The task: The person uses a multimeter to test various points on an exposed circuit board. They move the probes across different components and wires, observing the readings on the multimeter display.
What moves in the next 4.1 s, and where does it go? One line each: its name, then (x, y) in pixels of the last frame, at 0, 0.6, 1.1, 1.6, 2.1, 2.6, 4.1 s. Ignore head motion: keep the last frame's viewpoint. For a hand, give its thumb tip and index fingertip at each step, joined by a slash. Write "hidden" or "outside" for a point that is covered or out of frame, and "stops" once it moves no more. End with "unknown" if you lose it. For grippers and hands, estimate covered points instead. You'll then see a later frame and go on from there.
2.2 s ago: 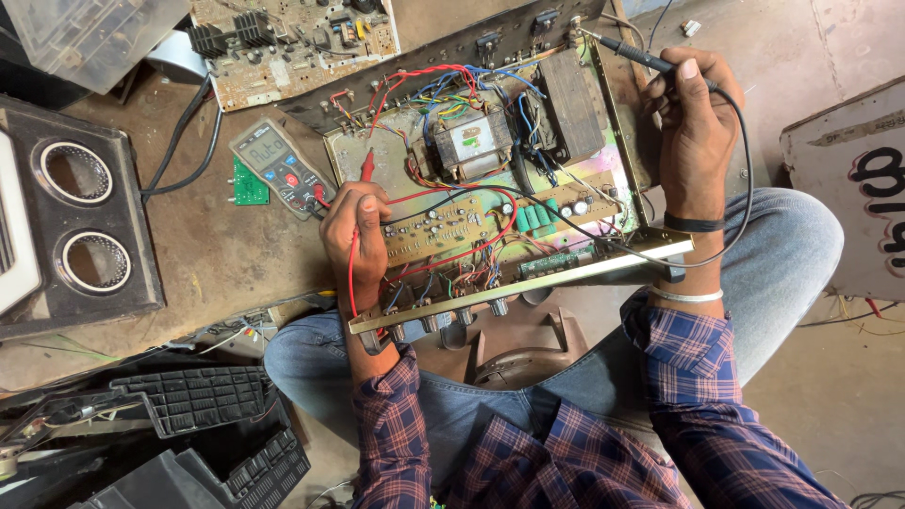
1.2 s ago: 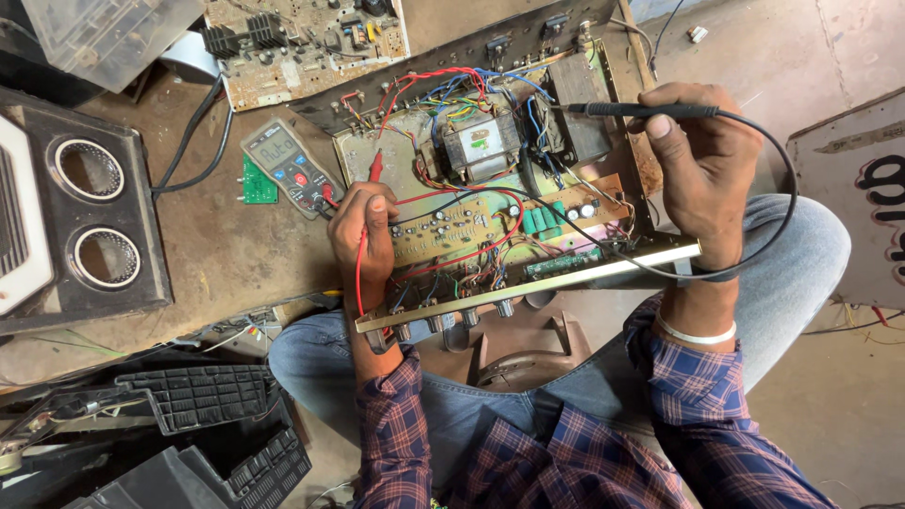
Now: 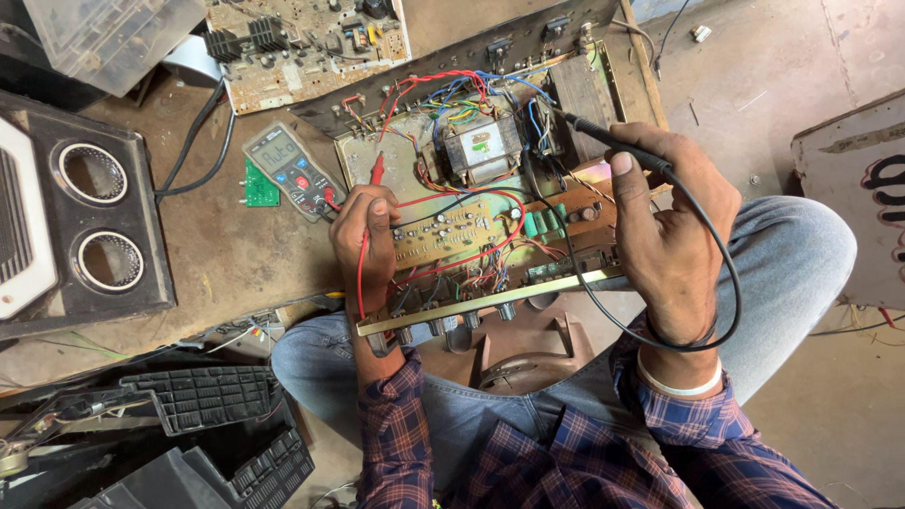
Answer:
black multimeter probe: (608, 139) (593, 161) (589, 168) (591, 161) (604, 163) (609, 168) (592, 151)
right hand: (618, 156)/(624, 141) (601, 179)/(598, 147) (588, 183)/(580, 142) (594, 181)/(581, 139) (611, 173)/(593, 139) (612, 177)/(593, 142) (606, 166)/(601, 140)

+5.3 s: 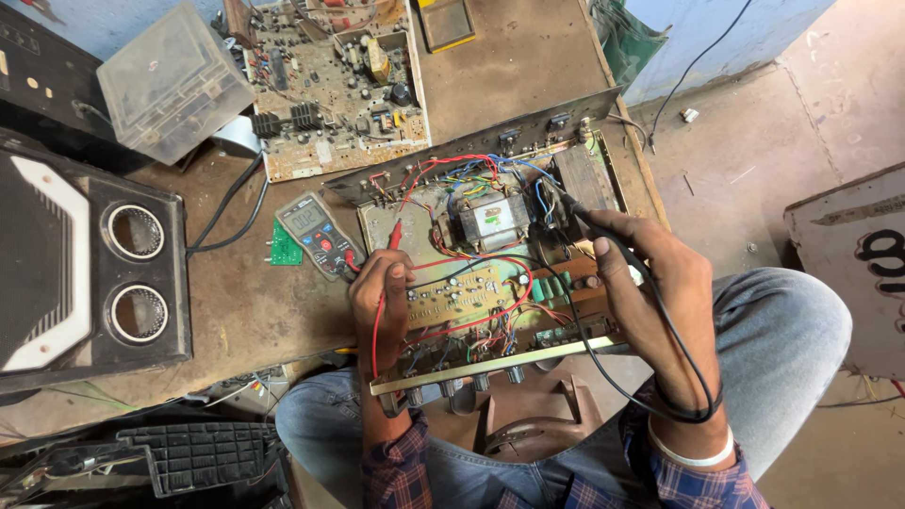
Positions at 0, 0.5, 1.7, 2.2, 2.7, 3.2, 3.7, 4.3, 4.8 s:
black multimeter probe: (593, 225) (598, 230) (612, 237) (615, 253) (613, 254) (609, 253) (612, 251) (600, 251) (581, 271)
right hand: (600, 242)/(597, 213) (611, 247)/(604, 222) (615, 247)/(624, 231) (616, 257)/(621, 246) (615, 259)/(621, 250) (611, 256)/(613, 247) (615, 250)/(617, 244) (597, 252)/(598, 240) (568, 276)/(570, 255)

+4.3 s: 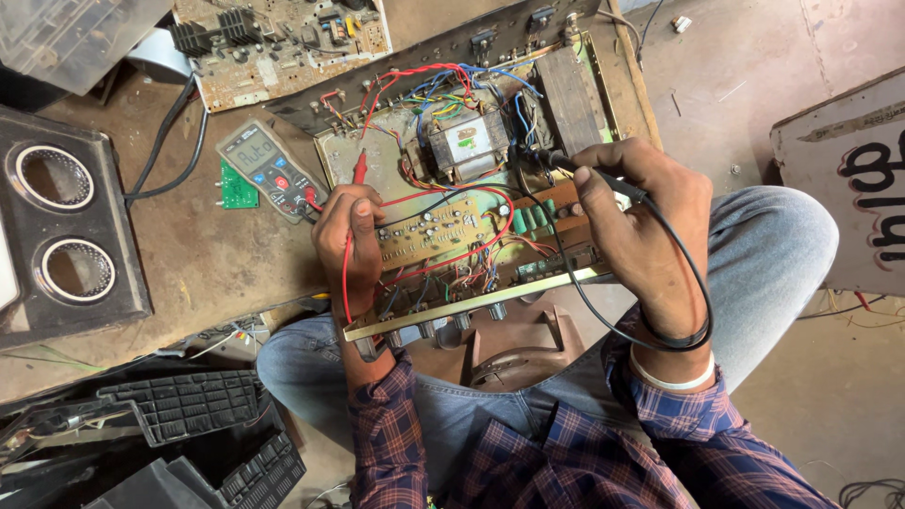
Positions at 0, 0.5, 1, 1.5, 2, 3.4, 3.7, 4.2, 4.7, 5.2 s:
black multimeter probe: (587, 173) (566, 196) (615, 159) (605, 161) (616, 169) (602, 156) (584, 159) (588, 164) (610, 169) (593, 170)
right hand: (584, 174)/(585, 161) (552, 202)/(554, 179) (608, 162)/(605, 149) (602, 153)/(603, 149) (616, 153)/(609, 164) (594, 151)/(592, 148) (588, 159)/(584, 149) (580, 163)/(575, 146) (601, 156)/(593, 157) (580, 170)/(576, 154)

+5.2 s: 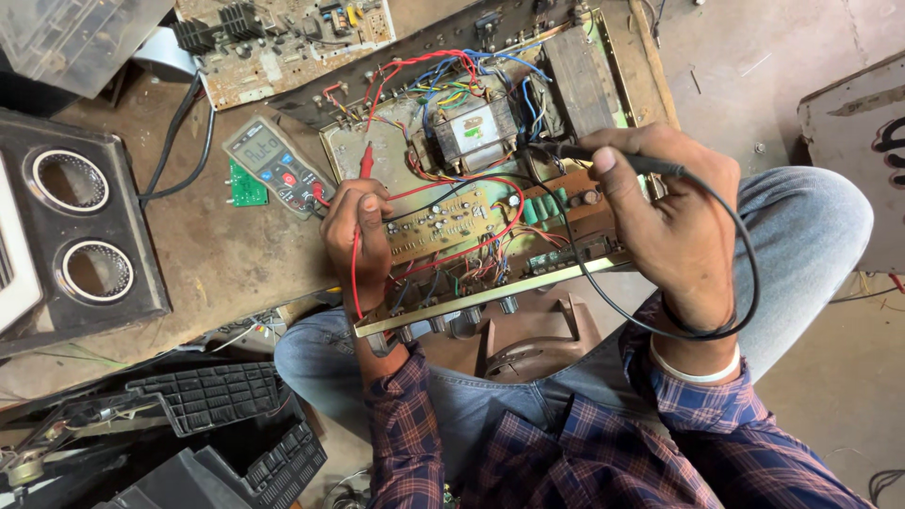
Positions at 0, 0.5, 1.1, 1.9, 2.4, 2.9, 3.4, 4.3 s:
black multimeter probe: (605, 157) (583, 163) (578, 163) (562, 153) (561, 160) (540, 164) (585, 111) (596, 180)
right hand: (592, 157)/(587, 140) (579, 181)/(565, 142) (596, 182)/(573, 144) (597, 163)/(574, 141) (571, 174)/(565, 144) (571, 193)/(539, 155) (599, 153)/(615, 140) (585, 177)/(573, 151)

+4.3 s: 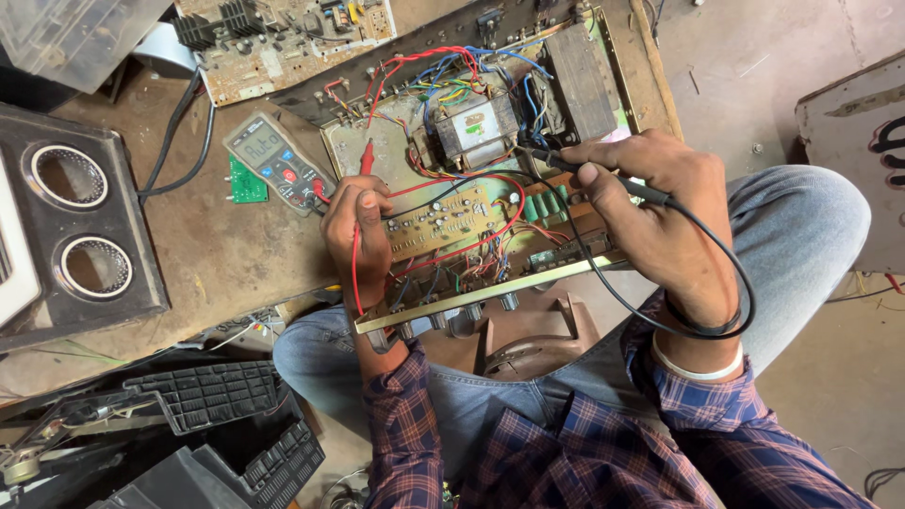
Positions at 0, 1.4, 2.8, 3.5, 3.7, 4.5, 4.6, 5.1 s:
black multimeter probe: (597, 177) (564, 186) (611, 167) (604, 160) (612, 158) (595, 140) (598, 137) (597, 126)
right hand: (586, 174)/(575, 147) (554, 193)/(544, 167) (610, 163)/(599, 146) (590, 155)/(582, 131) (599, 148)/(592, 127) (588, 152)/(586, 111) (595, 149)/(593, 108) (592, 145)/(594, 102)

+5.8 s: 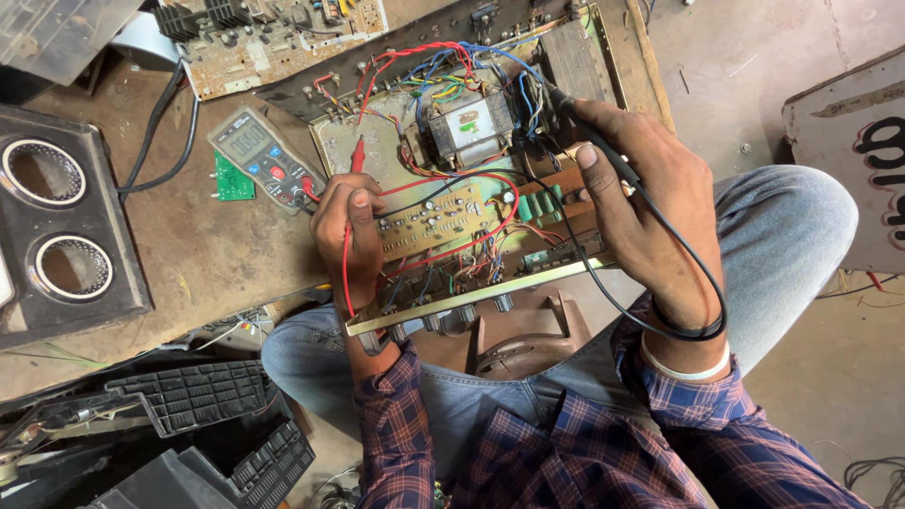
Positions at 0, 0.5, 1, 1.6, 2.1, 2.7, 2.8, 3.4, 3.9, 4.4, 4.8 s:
black multimeter probe: (585, 127) (586, 125) (572, 128) (584, 126) (583, 125) (580, 128) (577, 127) (574, 133) (634, 122) (710, 26) (654, 36)
right hand: (582, 149)/(584, 105) (585, 149)/(586, 107) (575, 159)/(568, 102) (582, 154)/(579, 100) (585, 148)/(585, 109) (581, 150)/(577, 106) (580, 151)/(574, 107) (573, 163)/(570, 113) (689, 143)/(663, 123) (748, 47)/(722, 31) (692, 47)/(669, 34)

